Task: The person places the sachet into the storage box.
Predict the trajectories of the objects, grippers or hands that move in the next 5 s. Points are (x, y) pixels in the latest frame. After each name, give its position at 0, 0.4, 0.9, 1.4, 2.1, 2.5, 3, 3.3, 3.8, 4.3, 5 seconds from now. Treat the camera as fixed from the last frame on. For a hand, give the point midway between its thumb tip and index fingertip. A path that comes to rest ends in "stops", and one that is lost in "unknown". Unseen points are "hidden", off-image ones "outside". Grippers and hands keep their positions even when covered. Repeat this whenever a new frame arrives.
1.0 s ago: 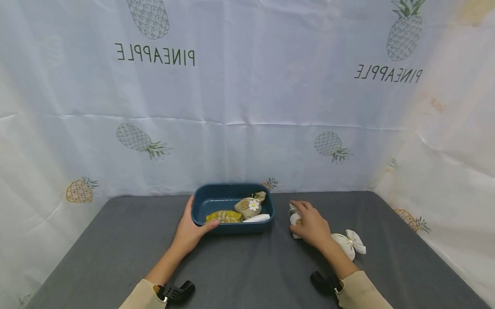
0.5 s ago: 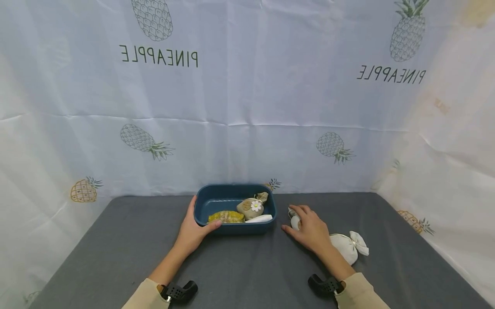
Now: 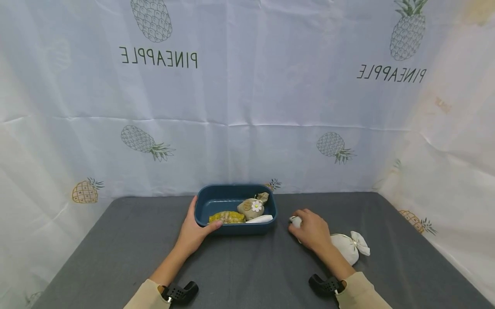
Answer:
small white sachet with daisy and string: (296, 223) (298, 222) (293, 212) (270, 193) (235, 184) (227, 193) (229, 198) (229, 202) (239, 204) stops
right hand: (292, 224) (294, 222) (286, 212) (264, 193) (228, 186) (220, 193) (226, 199) (225, 201) (235, 189) (282, 195) (333, 221)

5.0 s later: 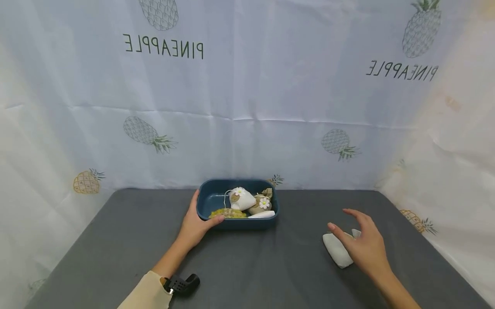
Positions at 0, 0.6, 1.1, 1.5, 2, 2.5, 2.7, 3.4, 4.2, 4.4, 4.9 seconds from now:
large white sachet with tied neck: (341, 248) (341, 248) (336, 242) (337, 244) (338, 246) (329, 238) (313, 226) (248, 188) (217, 187) (213, 191) (208, 202)
right hand: (337, 219) (333, 231) (323, 238) (327, 243) (328, 244) (316, 235) (299, 225) (242, 194) (212, 194) (207, 197) (203, 209)

